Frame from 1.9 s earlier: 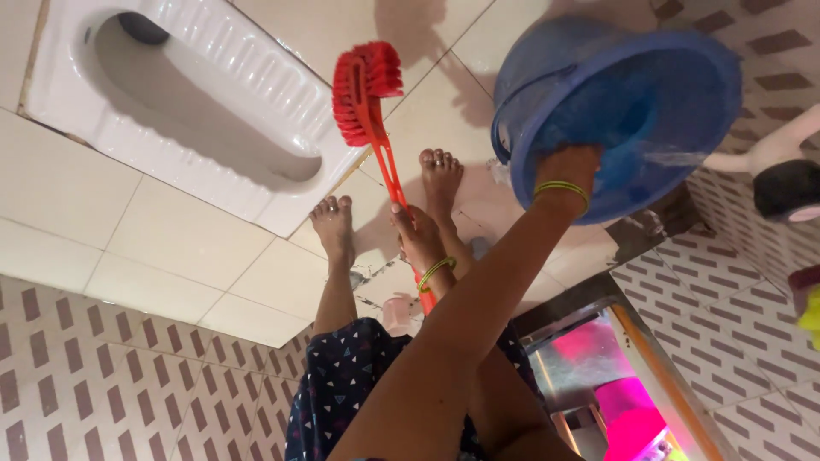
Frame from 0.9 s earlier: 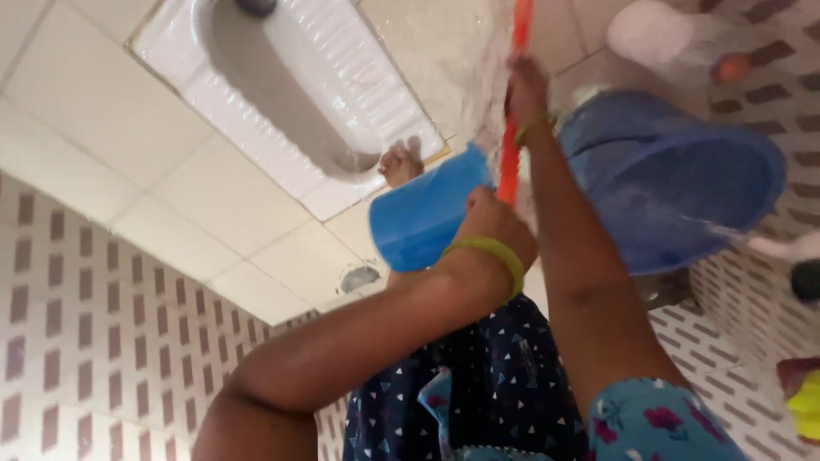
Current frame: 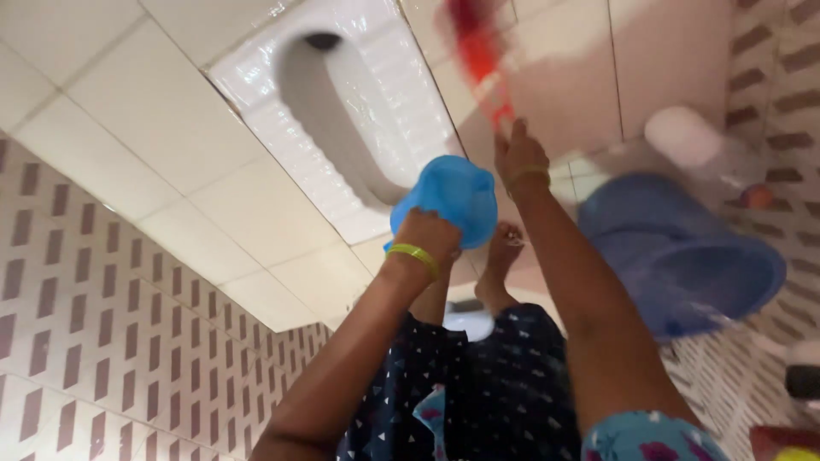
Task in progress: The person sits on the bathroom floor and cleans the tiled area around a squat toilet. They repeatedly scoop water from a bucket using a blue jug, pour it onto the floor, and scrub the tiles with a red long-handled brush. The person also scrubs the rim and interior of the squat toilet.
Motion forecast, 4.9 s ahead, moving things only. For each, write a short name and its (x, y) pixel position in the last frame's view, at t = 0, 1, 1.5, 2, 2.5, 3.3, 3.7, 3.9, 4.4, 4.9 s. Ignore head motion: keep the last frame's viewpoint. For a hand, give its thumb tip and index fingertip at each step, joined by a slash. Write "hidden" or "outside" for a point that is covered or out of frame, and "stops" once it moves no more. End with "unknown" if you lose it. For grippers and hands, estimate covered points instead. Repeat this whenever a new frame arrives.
red long-handled brush: (495, 96) hidden hidden hidden hidden (312, 48) (440, 79) (295, 48) (397, 92) (490, 64)
blue plastic jug: (448, 205) (358, 90) (256, 81) (280, 118) (290, 116) (243, 139) (246, 132) (241, 138) (234, 142) (234, 146)
left hand: (453, 246)/(445, 242) (334, 22)/(326, 33) (281, 145)/(293, 127) (300, 174)/(309, 151) (303, 175)/(316, 154) (284, 175)/(284, 152) (287, 173)/(283, 148) (283, 172)/(279, 147) (278, 170)/(271, 147) (279, 176)/(269, 152)
right hand: (509, 110)/(532, 93) (446, 18)/outside unknown

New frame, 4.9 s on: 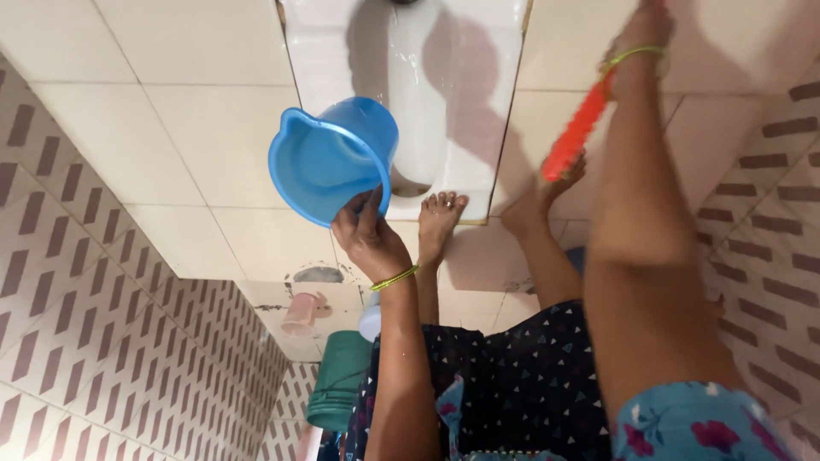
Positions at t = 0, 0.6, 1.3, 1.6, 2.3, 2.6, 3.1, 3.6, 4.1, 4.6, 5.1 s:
red long-handled brush: (583, 122) (525, 90) (535, 78) (526, 48) (433, 129) (440, 109) (453, 73) (458, 138) (511, 167) (532, 114) (464, 119)
blue plastic jug: (333, 163) (345, 163) (352, 162) (347, 168) (343, 171) (339, 180) (336, 176) (307, 202) (330, 189) (349, 192) (391, 214)
left hand: (377, 209)/(381, 185) (384, 213)/(388, 185) (388, 208)/(393, 187) (386, 215)/(393, 194) (377, 216)/(379, 196) (372, 225)/(377, 202) (369, 222)/(373, 200) (340, 243)/(342, 223) (355, 237)/(360, 219) (365, 237)/(378, 221) (401, 260)/(413, 244)
right hand: (554, 19)/(569, 23) (523, 118)/(543, 117) (528, 114)/(550, 116) (521, 83)/(543, 86) (445, 172)/(459, 136) (446, 49)/(465, 30) (452, 111)/(472, 87) (467, 172)/(482, 154) (502, 201)/(516, 194) (510, 148)/(521, 144) (472, 165)/(483, 157)

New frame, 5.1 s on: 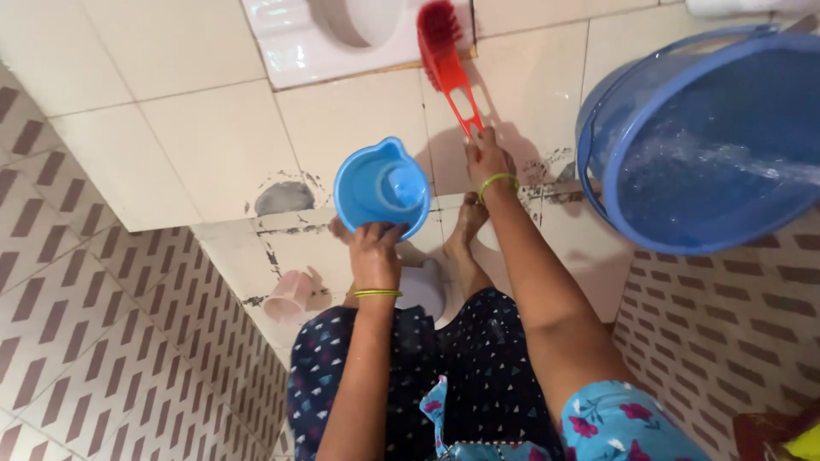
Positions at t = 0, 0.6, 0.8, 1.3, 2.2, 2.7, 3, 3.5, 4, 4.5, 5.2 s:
red long-handled brush: (460, 96) (486, 194) stops
blue plastic jug: (382, 192) (623, 265) (733, 309) (673, 243) (721, 322) (734, 328) (702, 310) (715, 333) (489, 345) (327, 290) (290, 226)
left hand: (393, 241)/(406, 224) (571, 321)/(583, 309) (690, 357)/(702, 348) (660, 216)/(668, 208) (647, 339)/(641, 335) (662, 352)/(656, 350) (638, 336)/(636, 335) (644, 365)/(646, 363) (473, 391)/(469, 391) (329, 332)/(330, 331) (287, 264)/(293, 250)
right hand: (469, 145)/(481, 138) (595, 327)/(605, 307) (702, 357)/(720, 354) (689, 226)/(700, 220) (771, 381)/(795, 366) outside outside outside (558, 239)/(553, 229) (365, 175)/(374, 198) (296, 186)/(288, 187)

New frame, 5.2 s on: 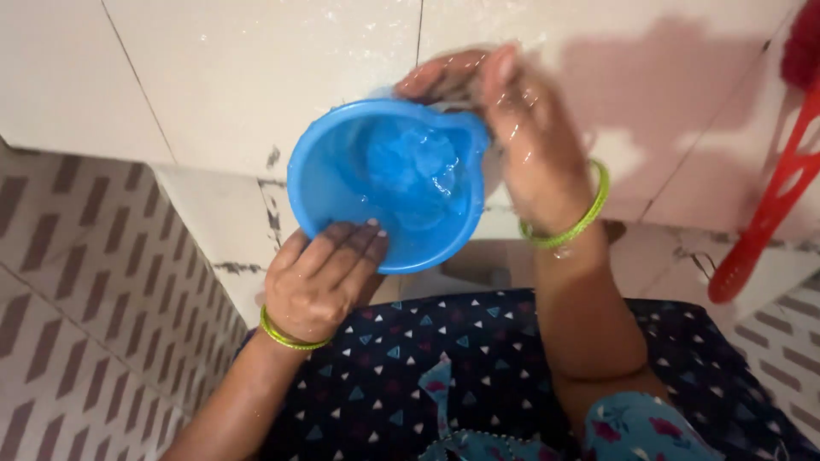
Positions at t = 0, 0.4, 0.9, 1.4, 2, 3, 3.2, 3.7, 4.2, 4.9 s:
red long-handled brush: (788, 166) (788, 166) (788, 166) (788, 166) (788, 166) (706, 101) (395, 104) (384, 170) (226, 229) (248, 105)
blue plastic jug: (388, 186) (363, 244) (373, 163) (516, 141) outside outside stops
left hand: (363, 265)/(379, 238) (351, 298)/(377, 250) (335, 217)/(359, 198) (444, 255)/(464, 247) outside (564, 146)/(562, 117) (427, 133)/(491, 105) (471, 171)/(504, 157) (287, 226)/(346, 211) (321, 146)/(387, 150)
right hand: (477, 70)/(423, 79) (381, 165)/(358, 144) (398, 154)/(421, 76) (549, 221)/(534, 210) outside (650, 92)/(680, 61) (393, 115)/(396, 89) (407, 169)/(421, 178) (278, 213)/(243, 158) (281, 132)/(253, 57)

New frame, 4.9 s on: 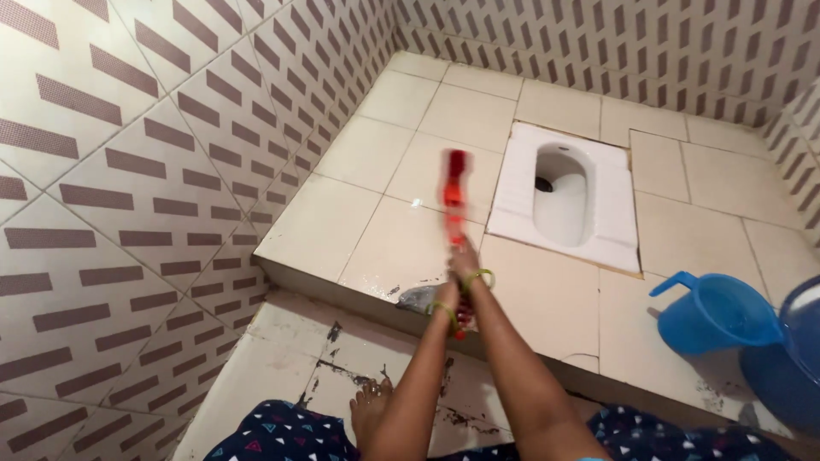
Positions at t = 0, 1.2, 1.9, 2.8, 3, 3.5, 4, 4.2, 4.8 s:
red long-handled brush: (455, 228) (364, 210) (305, 222) (321, 187) (405, 172) (409, 153) (436, 153) (505, 174) (376, 154)
left hand: (446, 265)/(462, 289) (376, 255)/(391, 266) (346, 260)/(358, 265) (347, 226)/(359, 232) (411, 209)/(412, 222) (412, 184)/(413, 197) (436, 186)/(430, 198) (495, 211)/(487, 220) (388, 176)/(384, 186)
right hand: (447, 246)/(453, 227) (373, 234)/(374, 220) (326, 242)/(327, 231) (335, 205)/(334, 198) (407, 191)/(407, 181) (411, 160)/(409, 150) (435, 169)/(438, 158) (500, 192)/(505, 187) (375, 159)/(379, 150)

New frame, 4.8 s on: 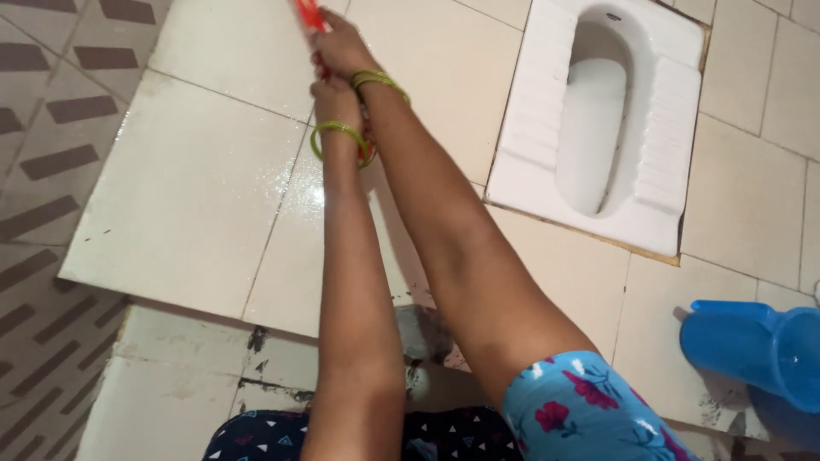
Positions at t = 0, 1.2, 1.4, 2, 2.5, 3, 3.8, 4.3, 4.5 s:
red long-handled brush: (314, 23) (619, 161) (602, 150) (450, 170) (550, 204) (333, 247) (475, 263) (379, 258) (430, 242)
left hand: (337, 75)/(334, 87) (579, 234)/(554, 238) (588, 246)/(561, 249) (491, 253)/(480, 254) (507, 273)/(495, 278) (373, 309)/(371, 294) (457, 334)/(463, 340) (417, 325)/(434, 322) (441, 311)/(453, 321)
right hand: (314, 33)/(321, 10) (580, 185)/(584, 167) (577, 190)/(584, 170) (462, 210)/(463, 184) (525, 237)/(532, 212) (352, 289)/(350, 256) (461, 288)/(459, 287) (388, 280)/(391, 276) (428, 264)/(428, 263)

